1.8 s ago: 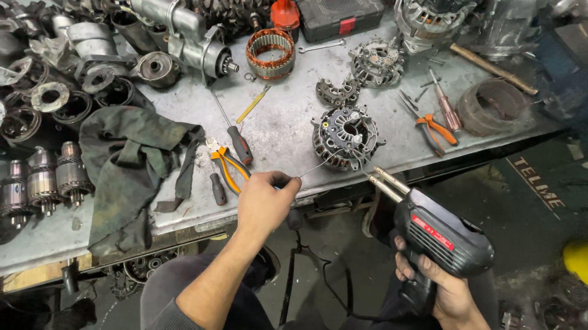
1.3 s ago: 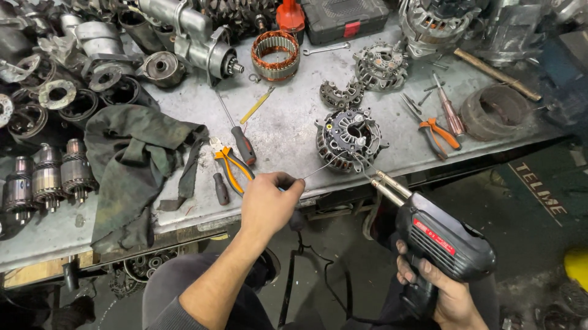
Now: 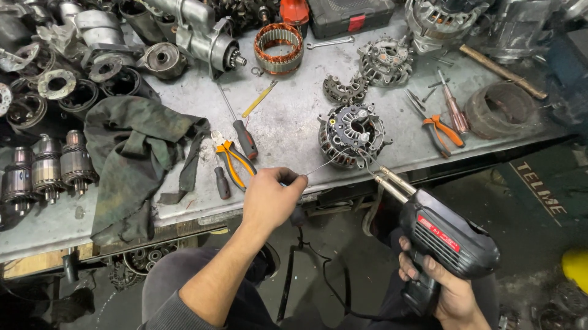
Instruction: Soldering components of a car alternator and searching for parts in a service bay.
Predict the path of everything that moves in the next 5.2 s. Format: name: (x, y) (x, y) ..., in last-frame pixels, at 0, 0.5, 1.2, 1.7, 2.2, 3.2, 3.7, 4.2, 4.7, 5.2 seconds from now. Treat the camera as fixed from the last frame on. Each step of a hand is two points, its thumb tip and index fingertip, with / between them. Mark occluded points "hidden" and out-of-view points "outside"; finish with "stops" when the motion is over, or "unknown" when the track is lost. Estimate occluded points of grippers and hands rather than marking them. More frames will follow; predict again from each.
left hand: (303, 179)/(296, 181) (305, 178)/(299, 180) (307, 178)/(301, 182) (308, 178)/(302, 181) (308, 178)/(303, 180) (310, 176)/(304, 180) (312, 177)/(306, 180) stops
right hand: (426, 257)/(415, 223) (431, 260)/(418, 225) (432, 262)/(417, 224) (434, 263)/(421, 226) (436, 262)/(423, 225) (440, 259)/(421, 224) stops

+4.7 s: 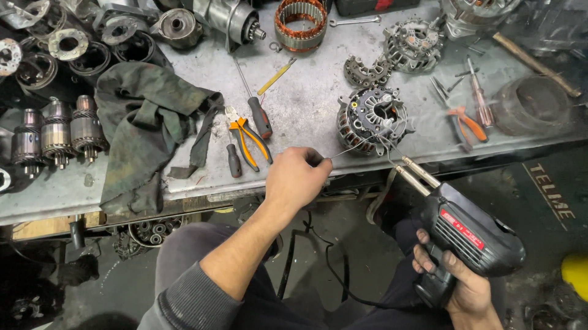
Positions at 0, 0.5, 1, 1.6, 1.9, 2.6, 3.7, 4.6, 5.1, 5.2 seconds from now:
black soldering gun: (469, 230) (469, 228) (470, 227) (471, 226) (475, 225) (474, 226) (475, 226) (460, 221) (472, 221) (473, 219)
blue spool of solder wire: (317, 162) (320, 160) (321, 158) (321, 157) (321, 157) (322, 156) (322, 154) (304, 138) (306, 139) (308, 142)
left hand: (327, 162)/(320, 165) (329, 159)/(323, 161) (330, 160)/(323, 160) (330, 159)/(322, 160) (330, 159)/(323, 159) (331, 158)/(325, 158) (331, 157)/(324, 156) (316, 135)/(309, 138) (317, 137)/(311, 139) (319, 141)/(313, 142)
right hand: (448, 255)/(434, 218) (450, 253)/(435, 217) (450, 252)/(436, 216) (453, 252)/(436, 214) (457, 252)/(441, 214) (456, 252)/(439, 216) (458, 251)/(440, 215) (447, 246)/(425, 213) (466, 246)/(432, 227) (463, 243)/(433, 219)

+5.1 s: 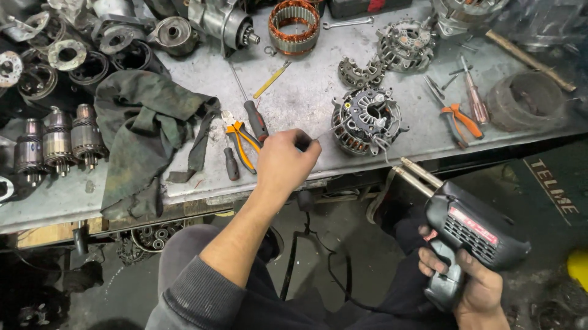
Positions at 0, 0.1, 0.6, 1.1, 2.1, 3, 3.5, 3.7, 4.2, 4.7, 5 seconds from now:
black soldering gun: (474, 225) (475, 224) (470, 221) (464, 223) (459, 231) (458, 228) (464, 227) (463, 227) (473, 231) stops
blue spool of solder wire: (304, 145) (306, 148) (314, 154) (314, 154) (317, 154) (318, 151) (319, 151) (320, 150) (314, 146) (318, 150) (321, 152)
left hand: (315, 144)/(309, 145) (318, 147)/(311, 148) (325, 157)/(317, 155) (324, 156)/(317, 155) (326, 156)/(319, 155) (325, 155)/(320, 152) (327, 155)/(321, 151) (328, 155)/(322, 152) (325, 147)/(315, 145) (327, 153)/(318, 151) (329, 156)/(319, 153)
right hand: (468, 252)/(434, 231) (465, 249)/(434, 223) (458, 247)/(428, 221) (442, 251)/(429, 211) (428, 252)/(423, 222) (432, 252)/(426, 214) (443, 253)/(431, 213) (442, 254)/(431, 213) (449, 254)/(438, 221) stops

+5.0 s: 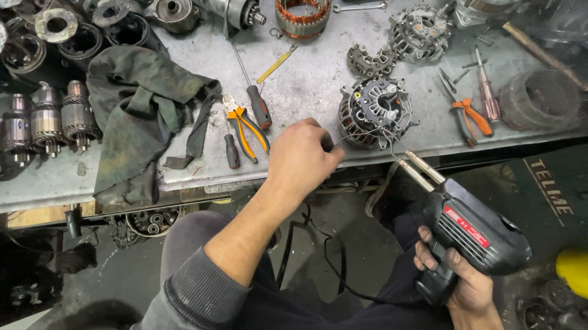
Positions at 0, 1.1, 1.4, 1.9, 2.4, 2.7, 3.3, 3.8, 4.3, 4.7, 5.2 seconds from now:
black soldering gun: (474, 227) (475, 228) (462, 225) (464, 225) (471, 227) (472, 227) (474, 224) (462, 228) (458, 231) (460, 229) (467, 230)
blue spool of solder wire: (328, 146) (298, 118) (293, 117) (313, 133) (314, 140) (323, 142) (330, 142) (334, 140) (337, 140) stops
left hand: (337, 150)/(326, 147) (315, 123)/(304, 122) (307, 116)/(297, 118) (328, 134)/(319, 130) (324, 145)/(321, 136) (332, 148)/(328, 139) (337, 148)/(333, 139) (340, 144)/(336, 135) stops
right hand: (454, 252)/(440, 215) (462, 253)/(435, 215) (446, 251)/(424, 218) (451, 252)/(427, 219) (462, 254)/(433, 214) (461, 251)/(433, 214) (459, 249)/(435, 212) (432, 253)/(432, 215) (426, 253)/(430, 210) (430, 255)/(431, 213) (444, 256)/(438, 218)

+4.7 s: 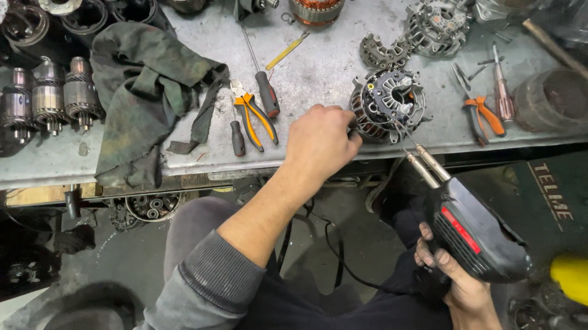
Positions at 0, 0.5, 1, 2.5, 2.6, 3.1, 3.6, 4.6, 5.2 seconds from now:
black soldering gun: (472, 229) (479, 230) (477, 227) (473, 224) (474, 223) (475, 222) (483, 220) (480, 219) (475, 217)
left hand: (354, 137)/(345, 130) (354, 139)/(346, 130) (354, 138)/(347, 129) (352, 137)/(356, 127) (353, 137)/(358, 126) (348, 138)/(355, 125) stops
right hand: (440, 254)/(442, 211) (454, 255)/(449, 216) (453, 254)/(446, 216) (451, 249)/(442, 212) (453, 250)/(443, 212) (453, 248)/(445, 208) (472, 245)/(450, 209) (465, 245)/(440, 205) (459, 240)/(438, 201)

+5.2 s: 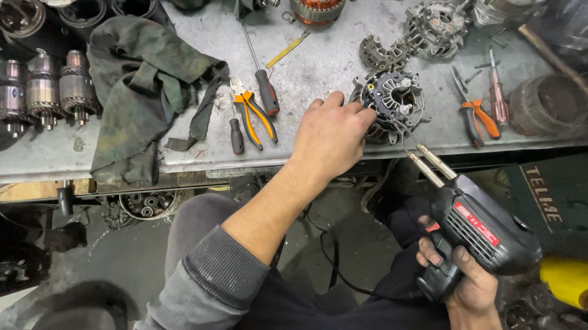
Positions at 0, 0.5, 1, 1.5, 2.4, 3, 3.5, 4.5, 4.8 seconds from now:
black soldering gun: (481, 225) (479, 226) (478, 227) (476, 226) (487, 234) (518, 281) (509, 273) (487, 251) (486, 254)
left hand: (353, 137)/(361, 126) (356, 138)/(363, 126) (356, 138)/(363, 127) (357, 135)/(365, 123) (354, 133)/(356, 119) (292, 99)/(288, 75) (375, 141)/(351, 67) (412, 154)/(335, 96) (415, 148)/(344, 101)
right hand: (465, 249)/(443, 208) (463, 251)/(438, 214) (462, 250)/(439, 210) (461, 251)/(435, 215) (476, 263)/(448, 217) (491, 308)/(449, 291) unknown

